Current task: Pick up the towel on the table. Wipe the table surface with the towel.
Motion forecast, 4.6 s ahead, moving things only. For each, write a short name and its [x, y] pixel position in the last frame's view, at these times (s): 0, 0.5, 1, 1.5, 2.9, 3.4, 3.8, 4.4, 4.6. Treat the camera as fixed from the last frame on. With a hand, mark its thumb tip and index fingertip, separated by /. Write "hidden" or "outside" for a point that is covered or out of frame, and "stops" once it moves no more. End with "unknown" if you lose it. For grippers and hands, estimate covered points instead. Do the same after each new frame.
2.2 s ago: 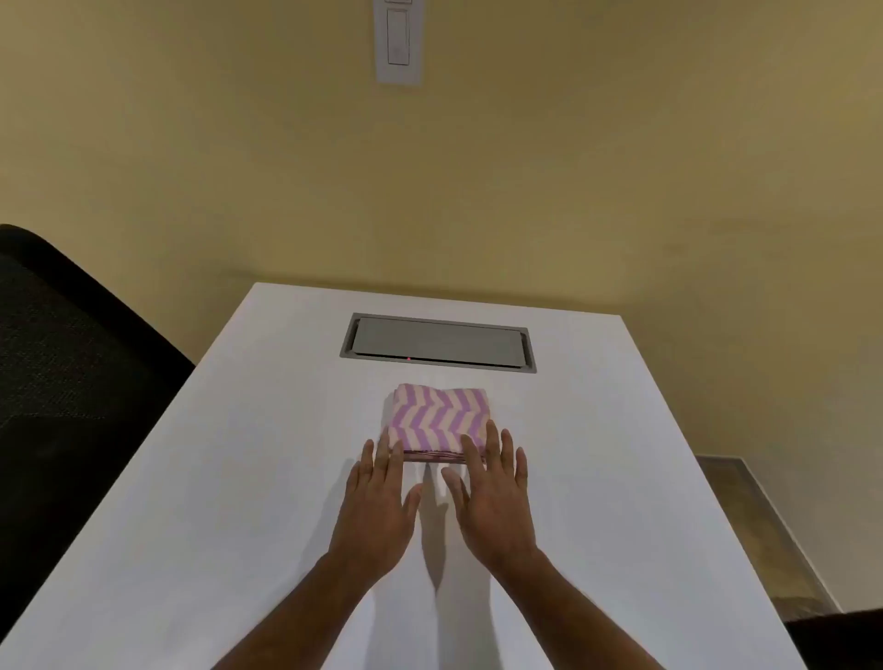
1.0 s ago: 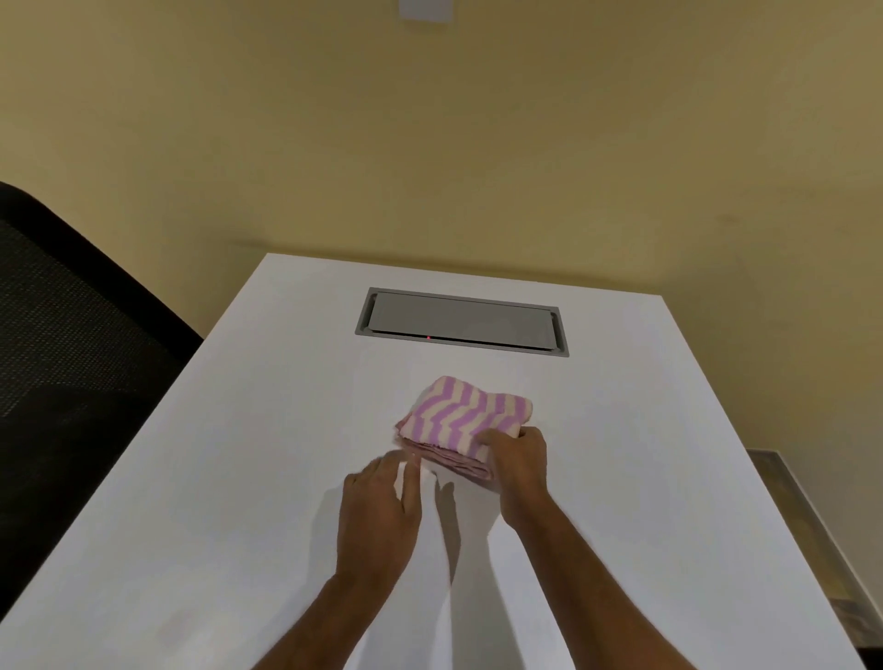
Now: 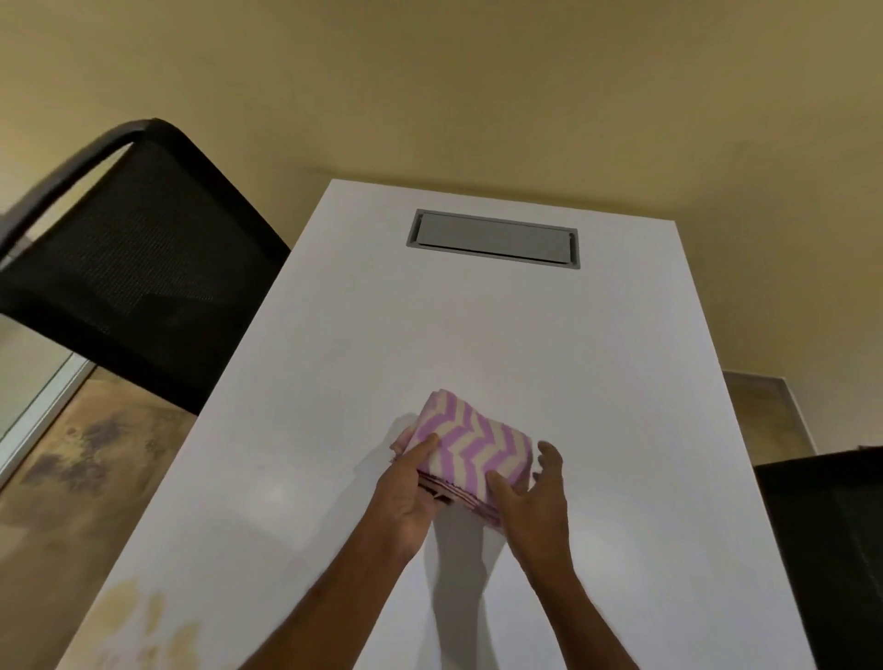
pink and white zigzag towel: [468, 453] [407, 583] outside outside outside outside outside outside outside
left hand: [447, 441]/[439, 431] [393, 584]/[394, 552] outside outside outside outside outside outside outside
right hand: [490, 474]/[531, 443] [376, 669]/[409, 551] outside outside outside outside outside outside outside

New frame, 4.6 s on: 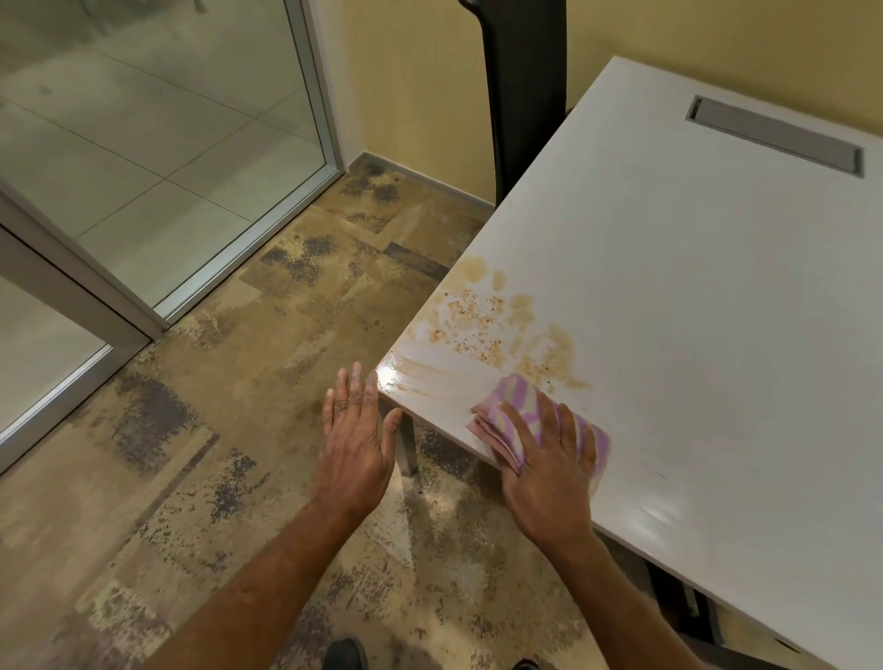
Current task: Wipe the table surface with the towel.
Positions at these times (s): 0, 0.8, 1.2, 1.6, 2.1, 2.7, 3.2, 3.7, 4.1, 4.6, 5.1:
pink and white zigzag towel: [539, 431] [411, 358] [480, 394] [462, 349] [410, 363] [490, 371] [416, 366] [502, 369] [434, 341] [514, 371] [432, 348]
left hand: [392, 409]/[369, 368] [349, 387]/[325, 349] [356, 385]/[333, 347] [348, 380]/[327, 343] [348, 373]/[331, 335] [369, 376]/[355, 337] [346, 384]/[330, 343] [359, 391]/[346, 350] [365, 404]/[357, 363] [381, 410]/[362, 367] [387, 413]/[362, 370]
right hand: [499, 454]/[508, 406] [369, 381]/[377, 339] [448, 422]/[447, 376] [411, 351]/[440, 321] [372, 391]/[372, 350] [448, 386]/[462, 349] [385, 396]/[381, 353] [461, 386]/[474, 349] [389, 358]/[404, 319] [478, 395]/[492, 357] [395, 371]/[402, 329]

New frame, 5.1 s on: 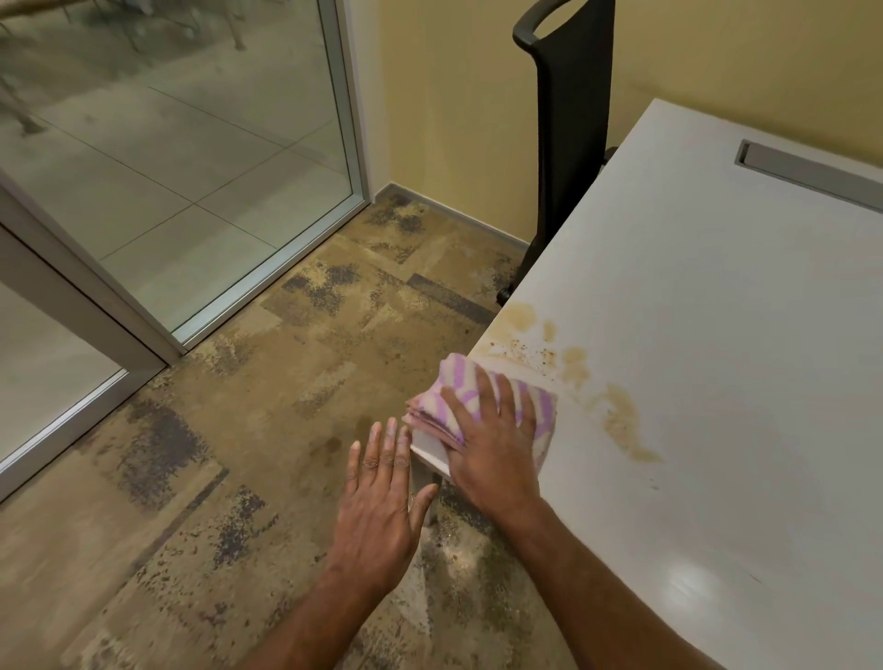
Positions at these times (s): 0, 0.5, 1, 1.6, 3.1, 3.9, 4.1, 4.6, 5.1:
pink and white zigzag towel: [481, 407] [625, 449] [496, 401] [609, 407] [506, 361] [557, 325] [538, 319] [482, 361] [481, 441]
left hand: [430, 482]/[402, 429] [440, 483]/[411, 426] [444, 485]/[414, 428] [450, 476]/[424, 419] [439, 444]/[412, 396] [450, 431]/[429, 393] [452, 427]/[428, 392] [446, 420]/[412, 372] [437, 445]/[406, 390]
right hand: [439, 433]/[447, 383] [588, 467]/[598, 427] [452, 421]/[463, 375] [567, 415]/[583, 378] [471, 386]/[474, 348] [511, 331]/[530, 300] [495, 332]/[510, 297] [440, 391]/[445, 343] [439, 478]/[434, 420]

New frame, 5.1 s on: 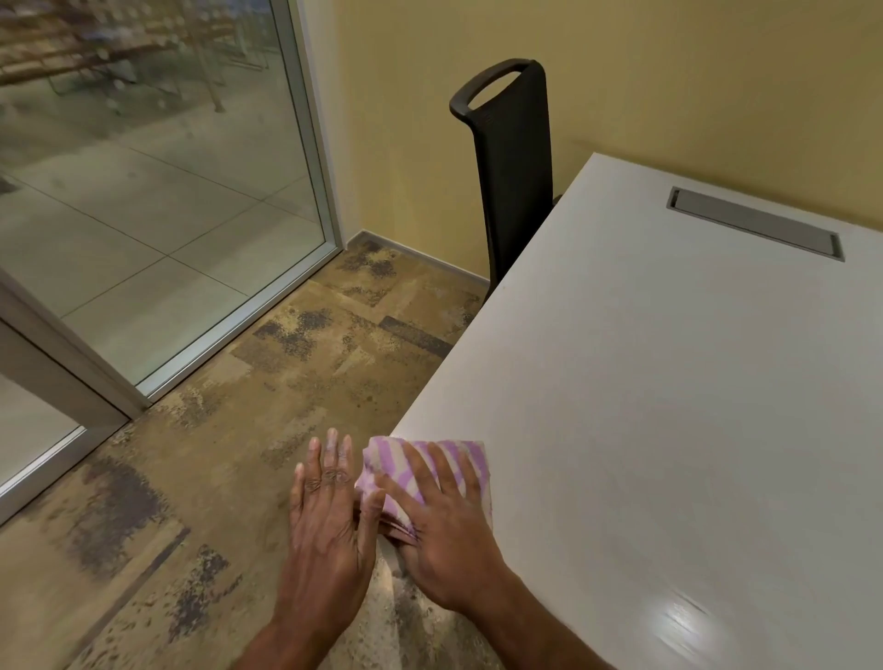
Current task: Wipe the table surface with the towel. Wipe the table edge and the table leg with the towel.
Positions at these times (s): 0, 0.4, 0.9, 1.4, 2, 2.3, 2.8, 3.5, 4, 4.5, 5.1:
pink and white zigzag towel: [424, 483] [493, 515] [642, 601] [744, 630] [662, 492] [622, 443] [539, 377] [479, 483] [552, 575] [733, 657] outside
left hand: [373, 491]/[345, 437] [428, 519]/[400, 459] [481, 545]/[452, 477] [521, 554]/[492, 488] [503, 514]/[477, 456] [484, 489]/[460, 437] [441, 464]/[418, 415] [435, 495]/[412, 435] [451, 562]/[425, 490] [496, 604]/[475, 522] outside/[505, 594]
right hand: [382, 524]/[377, 465] [445, 548]/[451, 488] [606, 650]/[601, 578] [678, 624]/[707, 575] [606, 467]/[638, 450] [568, 424]/[598, 407] [495, 377]/[518, 350] [429, 512]/[434, 463] [528, 582]/[516, 542] [755, 668]/[704, 627] outside

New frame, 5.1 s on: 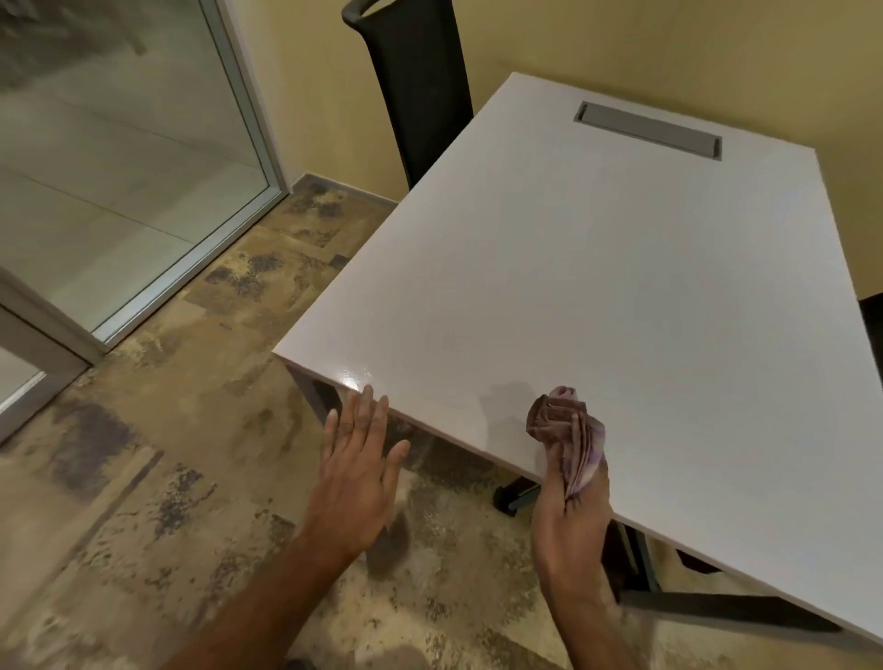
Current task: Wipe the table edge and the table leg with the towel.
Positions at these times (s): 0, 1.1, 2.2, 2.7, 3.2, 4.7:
pink and white zigzag towel: [567, 438] [528, 493] hidden hidden [427, 421] [295, 382]
left hand: [401, 443]/[381, 394] [391, 462]/[365, 418] unknown
right hand: [560, 449]/[579, 414] [503, 503]/[543, 473] unknown

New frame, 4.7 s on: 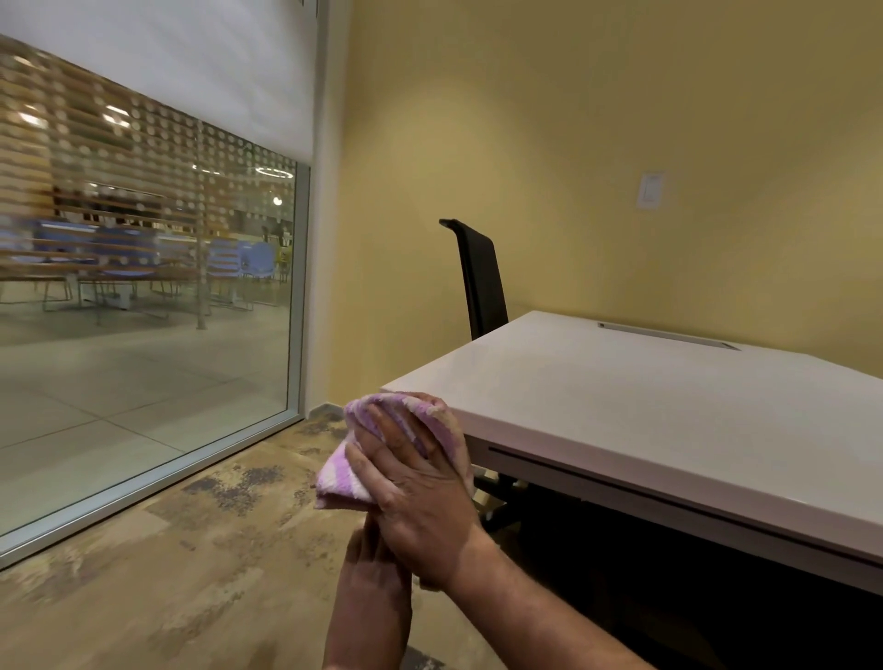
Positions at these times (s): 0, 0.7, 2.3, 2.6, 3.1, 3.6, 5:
pink and white zigzag towel: [393, 449] [485, 479] [683, 274] [622, 106] outside outside [314, 54]
left hand: [398, 580]/[400, 554] [383, 604]/[406, 499] [528, 353]/[570, 393] [494, 216]/[621, 257] outside unknown
right hand: [378, 484]/[354, 431] [478, 531]/[447, 461] [712, 242]/[666, 262] [651, 39]/[594, 142] outside unknown

